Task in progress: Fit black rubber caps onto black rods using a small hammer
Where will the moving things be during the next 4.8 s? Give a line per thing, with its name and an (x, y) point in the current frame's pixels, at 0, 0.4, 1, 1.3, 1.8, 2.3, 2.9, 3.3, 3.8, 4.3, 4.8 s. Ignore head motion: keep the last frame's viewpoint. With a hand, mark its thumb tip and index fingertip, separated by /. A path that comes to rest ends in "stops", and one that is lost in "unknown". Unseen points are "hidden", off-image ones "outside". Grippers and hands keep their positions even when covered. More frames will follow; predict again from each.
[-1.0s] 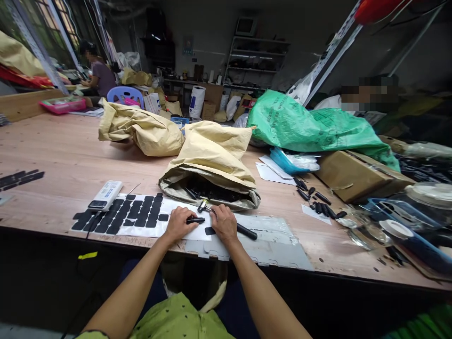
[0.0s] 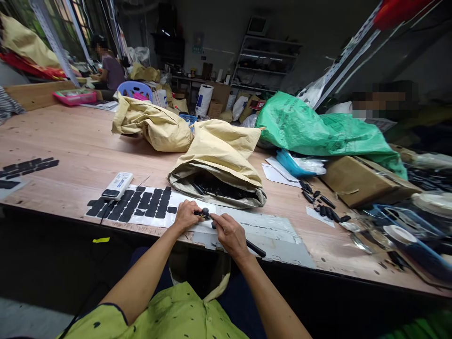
small hammer with black handle: (233, 234) (240, 236) (237, 219) (237, 219) (237, 218) (237, 220) (236, 218) (237, 218) (239, 232) (236, 237) (243, 231)
black rod: (199, 213) (201, 215) (203, 214) (220, 270) hidden hidden hidden hidden hidden hidden hidden
black rod: hidden hidden hidden hidden hidden hidden (204, 205) (203, 218) stops
left hand: (204, 218)/(205, 215) (204, 218)/(205, 214) (206, 216)/(205, 215) (220, 267)/(220, 268) (203, 290)/(207, 275) (209, 197)/(213, 196) (206, 209)/(208, 206) (205, 221)/(204, 216) stops
right hand: (217, 219)/(211, 213) (223, 220)/(217, 213) (222, 210)/(219, 207) (222, 210)/(220, 207) (222, 210)/(220, 207) (222, 210)/(220, 207) (222, 210)/(220, 207) (222, 211)/(220, 207) (224, 217)/(219, 210) (219, 222)/(211, 214) (227, 217)/(222, 209)

